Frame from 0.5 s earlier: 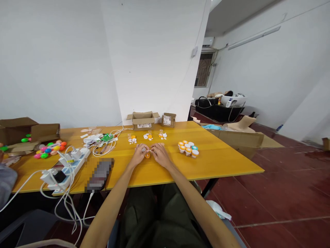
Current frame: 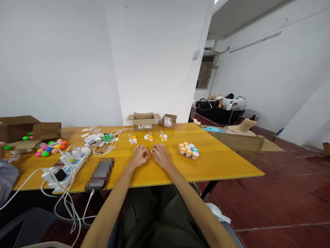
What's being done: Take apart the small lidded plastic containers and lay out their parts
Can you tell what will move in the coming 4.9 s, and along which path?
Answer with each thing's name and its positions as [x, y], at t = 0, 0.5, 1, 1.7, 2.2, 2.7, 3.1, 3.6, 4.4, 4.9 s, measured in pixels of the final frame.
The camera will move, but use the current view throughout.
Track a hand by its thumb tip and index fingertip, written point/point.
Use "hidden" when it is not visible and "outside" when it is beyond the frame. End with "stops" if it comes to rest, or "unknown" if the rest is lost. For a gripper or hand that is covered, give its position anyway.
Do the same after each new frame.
left hand: [148, 156]/[148, 157] [148, 154]/[148, 157] [149, 153]/[149, 156] [149, 154]/[149, 156] [149, 153]/[149, 155] [147, 150]/[149, 152] [141, 151]/[146, 149] [143, 152]/[146, 150] [146, 153]/[150, 151] [146, 153]/[150, 151]
right hand: [151, 152]/[149, 153] [151, 152]/[149, 154] [147, 156]/[147, 154] [148, 156]/[147, 155] [147, 156]/[147, 155] [148, 155]/[147, 153] [145, 159]/[145, 157] [150, 154]/[150, 156] [152, 150]/[150, 153] [151, 151]/[149, 153]

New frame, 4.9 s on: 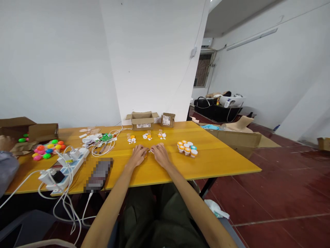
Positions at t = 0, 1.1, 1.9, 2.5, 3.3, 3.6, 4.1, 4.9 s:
left hand: [145, 152]/[149, 150] [148, 152]/[149, 154] [148, 154]/[150, 153] [143, 149]/[145, 149] [138, 143]/[140, 143] [137, 143]/[139, 144] [138, 144]/[141, 145] [150, 155]/[154, 151]
right hand: [150, 150]/[148, 152] [150, 150]/[149, 152] [152, 150]/[149, 152] [159, 145]/[157, 143] [141, 155]/[143, 148] [137, 153]/[140, 150] [150, 150]/[151, 148] [156, 146]/[156, 147]

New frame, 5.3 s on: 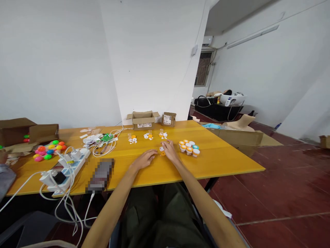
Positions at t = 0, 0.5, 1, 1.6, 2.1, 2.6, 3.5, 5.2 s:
left hand: [153, 157]/[158, 155] [159, 156]/[163, 157] [155, 150]/[157, 152] [153, 151]/[159, 151] [153, 152]/[159, 151] [153, 154]/[155, 153] [156, 149]/[158, 150] [154, 151]/[154, 154]
right hand: [162, 144]/[158, 144] [162, 143]/[159, 145] [161, 147]/[158, 147] [159, 149]/[155, 150] [159, 150]/[155, 151] [159, 149]/[154, 149] [158, 146]/[155, 147] [170, 135]/[172, 135]

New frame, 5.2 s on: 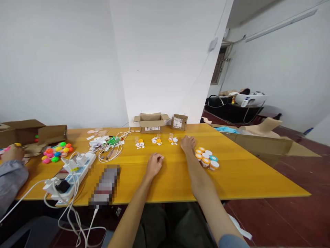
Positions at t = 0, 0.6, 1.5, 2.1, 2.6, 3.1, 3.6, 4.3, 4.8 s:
left hand: [162, 157]/[163, 161] [163, 158]/[163, 162] [162, 157]/[163, 161] [162, 156]/[163, 161] [162, 156]/[163, 161] [162, 157]/[163, 161] [170, 159]/[169, 156] [169, 159]/[169, 159] [167, 156]/[169, 160]
right hand: [180, 139]/[183, 139] [180, 136]/[180, 136] [180, 145]/[177, 138] [190, 155]/[186, 148] [196, 159]/[190, 155] [194, 155]/[190, 151] [171, 161]/[167, 155] [168, 162]/[166, 161] [166, 163]/[165, 162]

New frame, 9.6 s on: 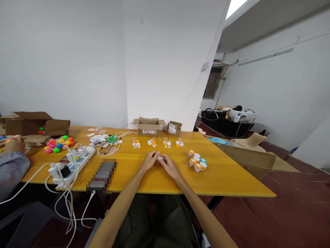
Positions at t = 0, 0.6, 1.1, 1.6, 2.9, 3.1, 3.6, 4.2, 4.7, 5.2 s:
small clear plastic cup: [161, 159] [162, 160] [167, 156] [165, 157] [167, 153] stops
orange and white container lid: [159, 158] [159, 158] [157, 154] [156, 151] [160, 158] stops
left hand: [159, 152]/[157, 159] [159, 152]/[157, 159] [157, 148]/[155, 156] [158, 151]/[154, 151] [162, 162]/[159, 157] [162, 163]/[160, 158] [160, 162]/[160, 158] [162, 163]/[162, 158] [162, 164]/[161, 161] [163, 163]/[164, 162]

